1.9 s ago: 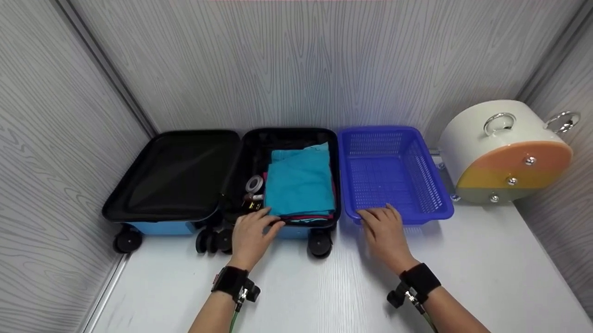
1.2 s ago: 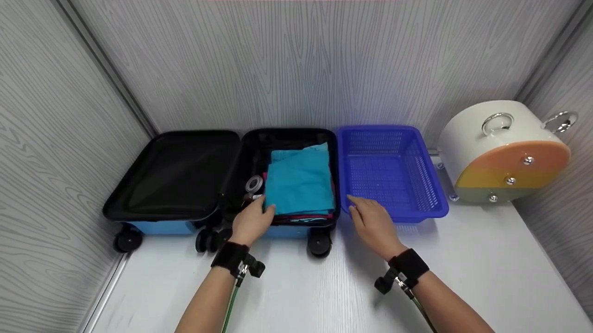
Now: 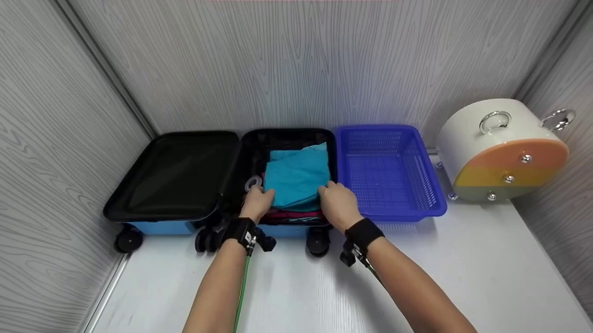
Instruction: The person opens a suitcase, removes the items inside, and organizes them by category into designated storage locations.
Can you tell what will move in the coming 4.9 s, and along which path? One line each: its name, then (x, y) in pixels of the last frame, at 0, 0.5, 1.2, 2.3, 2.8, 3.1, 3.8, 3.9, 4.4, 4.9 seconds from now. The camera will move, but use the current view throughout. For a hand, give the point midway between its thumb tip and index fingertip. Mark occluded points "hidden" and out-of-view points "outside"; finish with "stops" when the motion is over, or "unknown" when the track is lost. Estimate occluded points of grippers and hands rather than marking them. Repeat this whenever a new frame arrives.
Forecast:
teal folded shirt: (297, 180) (296, 179) (299, 189) (343, 166) (374, 171) (380, 172) (383, 183) (384, 183) (379, 184) (389, 184)
left hand: (264, 184) (261, 182) (267, 184) (313, 157) (347, 162) (354, 163) (364, 173) (363, 172) (338, 160) (296, 160)
right hand: (319, 190) (315, 175) (323, 179) (367, 157) (400, 159) (404, 164) (400, 197) (400, 196) (402, 165) (364, 157)

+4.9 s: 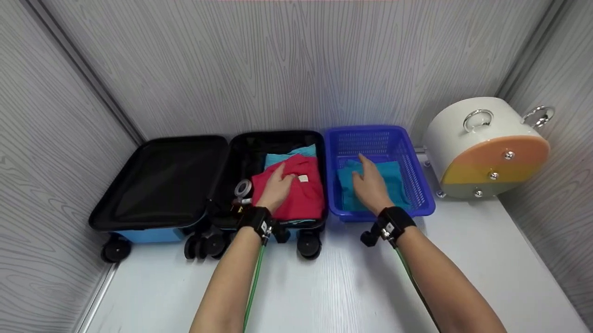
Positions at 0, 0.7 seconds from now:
left hand: (284, 162) (253, 194)
right hand: (352, 158) (313, 177)

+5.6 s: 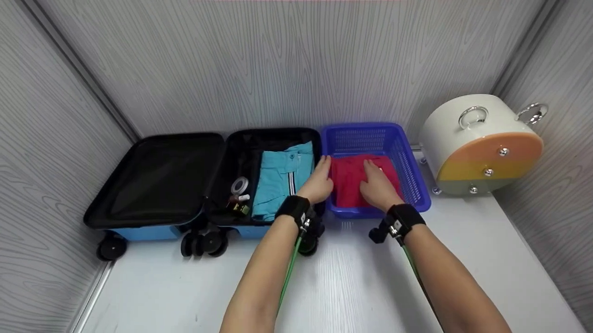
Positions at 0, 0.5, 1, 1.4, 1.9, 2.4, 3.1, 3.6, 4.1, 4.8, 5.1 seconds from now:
light blue shorts with striped trim: (284, 181) (284, 181) (284, 181) (286, 181) (285, 182) (283, 181) (284, 181) (281, 181) (283, 170) (321, 154) (340, 156)
left hand: (325, 162) (281, 165) (253, 185) (253, 188) (252, 187) (259, 205) (254, 197) (250, 193) (253, 173) (290, 158) (311, 159)
right hand: (360, 165) (331, 163) (296, 173) (289, 181) (293, 189) (294, 196) (288, 182) (302, 183) (308, 175) (347, 161) (367, 162)

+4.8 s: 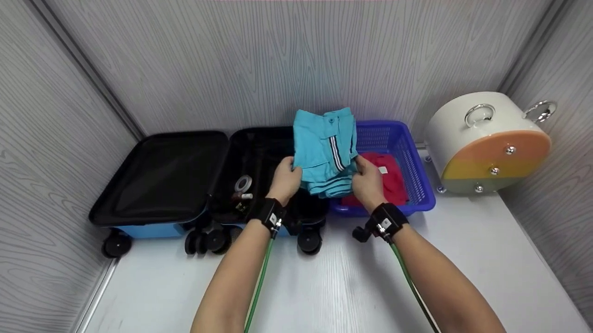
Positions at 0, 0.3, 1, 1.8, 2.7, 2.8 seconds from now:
light blue shorts with striped trim: (325, 153) (344, 155) (364, 165) stops
left hand: (294, 156) (314, 157) (335, 168) (345, 188) (309, 185) (301, 187)
right hand: (351, 159) (371, 160) (390, 168) (396, 168) (392, 178) (398, 172)

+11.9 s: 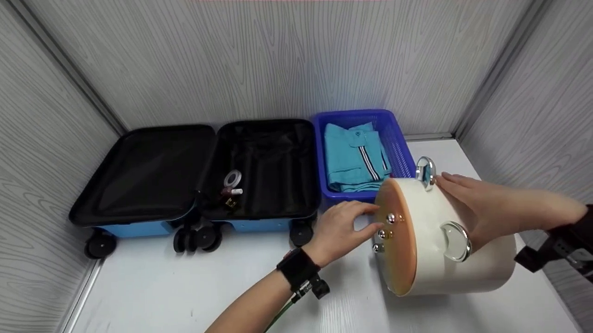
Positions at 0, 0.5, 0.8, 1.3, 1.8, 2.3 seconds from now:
orange drawer with silver knob: (400, 225) (401, 226) (390, 229) (379, 229) stops
left hand: (373, 212) (388, 216) (371, 217) (340, 219) (337, 219) (292, 197)

